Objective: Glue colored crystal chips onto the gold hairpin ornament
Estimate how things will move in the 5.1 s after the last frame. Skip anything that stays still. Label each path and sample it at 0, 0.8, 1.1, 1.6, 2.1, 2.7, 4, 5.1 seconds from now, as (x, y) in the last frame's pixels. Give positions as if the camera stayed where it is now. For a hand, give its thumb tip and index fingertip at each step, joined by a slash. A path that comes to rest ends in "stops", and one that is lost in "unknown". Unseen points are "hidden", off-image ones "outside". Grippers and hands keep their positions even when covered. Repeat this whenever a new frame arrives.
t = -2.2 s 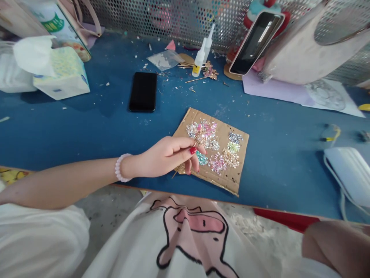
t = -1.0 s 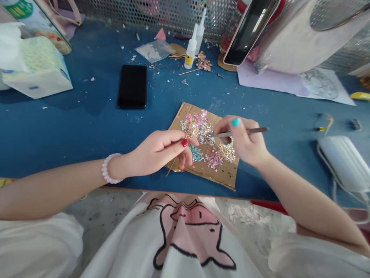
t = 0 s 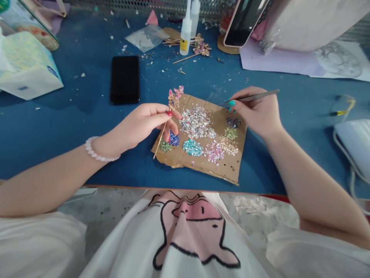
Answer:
gold hairpin with pink ornament: (172, 107) (175, 116) (176, 118) (179, 122) (179, 123) (179, 124) stops
metal tweezers: (251, 97) (244, 103) (241, 106) (224, 132) stops
cardboard tray with crystal chips: (201, 138) (202, 145) stops
left hand: (170, 117)/(178, 122) (172, 125)/(179, 130) (175, 126)/(181, 134) (180, 130)/(173, 138) (179, 132)/(176, 136) (179, 132)/(176, 135) (178, 131)/(179, 135) (179, 133)/(179, 137)
right hand: (226, 102)/(229, 102) (221, 107)/(224, 108) (219, 111)/(218, 113) (205, 141)/(207, 141) (206, 138)/(207, 139) stops

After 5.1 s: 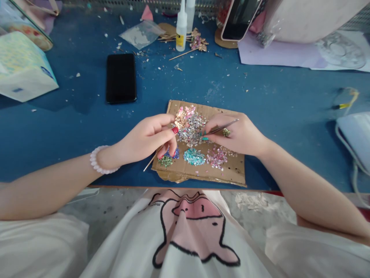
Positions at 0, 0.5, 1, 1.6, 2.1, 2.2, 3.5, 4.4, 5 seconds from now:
metal tweezers: (220, 128) (221, 126) (222, 121) (226, 115) (226, 116) (226, 116) (221, 121) (218, 127) (222, 122)
left hand: (177, 131)/(177, 136) (177, 132)/(176, 138) (176, 134)/(174, 139) (176, 134)/(175, 138) (176, 132)/(176, 139) (176, 132)/(175, 139) (178, 135)/(182, 139) (179, 135)/(177, 141) (179, 133)/(176, 144)
right hand: (206, 134)/(205, 136) (207, 131)/(206, 134) (210, 126)/(207, 128) (212, 121)/(209, 123) (213, 123)/(210, 125) (213, 124)/(210, 125) (208, 127)/(206, 126) (204, 133)/(202, 135) (209, 127)/(205, 129)

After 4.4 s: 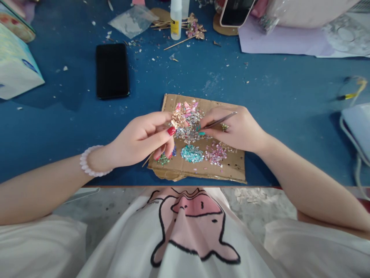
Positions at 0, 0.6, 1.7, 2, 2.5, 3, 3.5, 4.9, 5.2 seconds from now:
metal tweezers: (216, 122) (221, 116) (217, 117) (220, 117) (221, 116) (220, 118) (220, 116) (218, 121) (220, 119)
left hand: (175, 131)/(173, 138) (175, 130)/(171, 141) (174, 132)/(176, 141) (174, 131)/(173, 143) (174, 132)/(173, 143) (174, 132)/(173, 142) (174, 132)/(175, 142) (173, 133)/(187, 134) (173, 134)/(189, 133)
right hand: (201, 129)/(200, 131) (207, 122)/(203, 124) (201, 124)/(198, 126) (203, 124)/(200, 127) (202, 122)/(199, 125) (201, 125)/(201, 129) (200, 121)/(200, 125) (198, 126)/(199, 129) (198, 124)/(200, 129)

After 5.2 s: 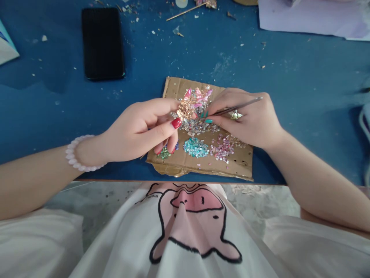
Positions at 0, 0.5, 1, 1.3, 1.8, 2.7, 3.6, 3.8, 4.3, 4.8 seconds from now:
gold hairpin with pink ornament: (183, 113) (183, 113) (183, 113) (183, 113) (184, 113) (180, 105) (169, 103) (168, 110) (168, 114) (164, 110)
metal tweezers: (231, 109) (231, 111) (232, 113) (233, 112) (234, 110) (231, 99) (242, 111) (242, 102) (246, 105) (244, 111)
left hand: (177, 124)/(194, 124) (177, 123)/(184, 131) (177, 123)/(179, 132) (177, 125)/(189, 129) (178, 124)/(197, 115) (176, 116)/(177, 127) (168, 108)/(178, 108) (165, 115)/(180, 98) (165, 116)/(180, 115) (160, 115)/(158, 134)
right hand: (205, 114)/(206, 120) (206, 117)/(207, 121) (208, 119)/(209, 126) (206, 118)/(207, 122) (207, 116)/(208, 120) (206, 106)/(206, 105) (214, 110)/(215, 112) (212, 108)/(212, 109) (218, 112)/(218, 111) (219, 113)/(218, 115)

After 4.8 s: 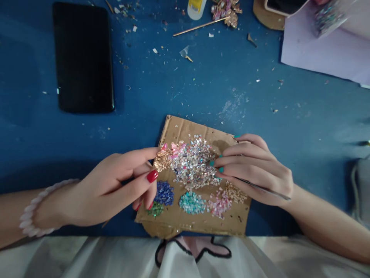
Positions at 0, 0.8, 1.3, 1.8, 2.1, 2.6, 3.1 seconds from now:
metal tweezers: (251, 184) (246, 178) (247, 179) (247, 176) (247, 176) (264, 171) (269, 162)
left hand: (154, 173)/(150, 202) (153, 170)/(146, 206) (153, 171)/(147, 199) (152, 174)/(146, 200) (152, 174)/(146, 202) (151, 173)/(178, 161) (149, 173)/(179, 156)
right hand: (222, 172)/(221, 173) (213, 170)/(216, 170) (213, 169)/(214, 170) (214, 166)/(215, 169) (215, 166)/(214, 169) (228, 159)/(226, 165) (231, 148)/(232, 156)

